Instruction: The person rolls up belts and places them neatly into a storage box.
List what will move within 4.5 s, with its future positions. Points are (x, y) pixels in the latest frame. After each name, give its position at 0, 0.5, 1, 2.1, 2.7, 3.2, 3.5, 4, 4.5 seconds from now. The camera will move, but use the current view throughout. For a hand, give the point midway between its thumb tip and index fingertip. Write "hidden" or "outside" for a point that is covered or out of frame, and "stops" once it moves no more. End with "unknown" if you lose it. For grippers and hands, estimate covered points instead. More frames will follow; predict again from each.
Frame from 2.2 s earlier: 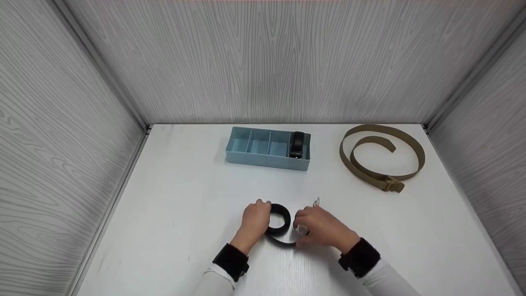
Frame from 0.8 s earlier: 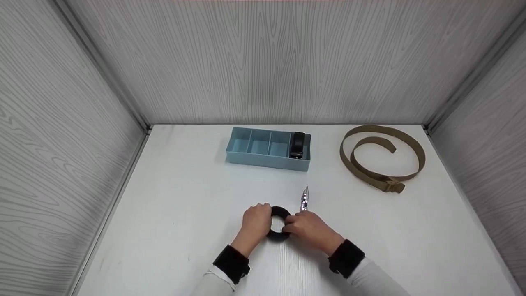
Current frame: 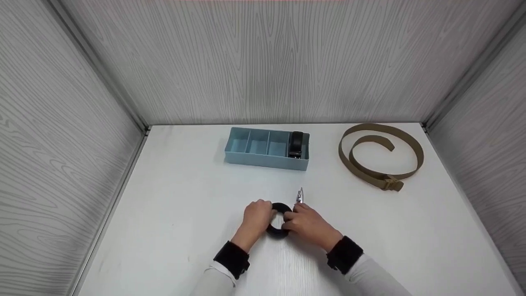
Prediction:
black belt with silver buckle: hidden (278, 220) (277, 217) (278, 217) (280, 214) (280, 211) (281, 195) (282, 191) (283, 191)

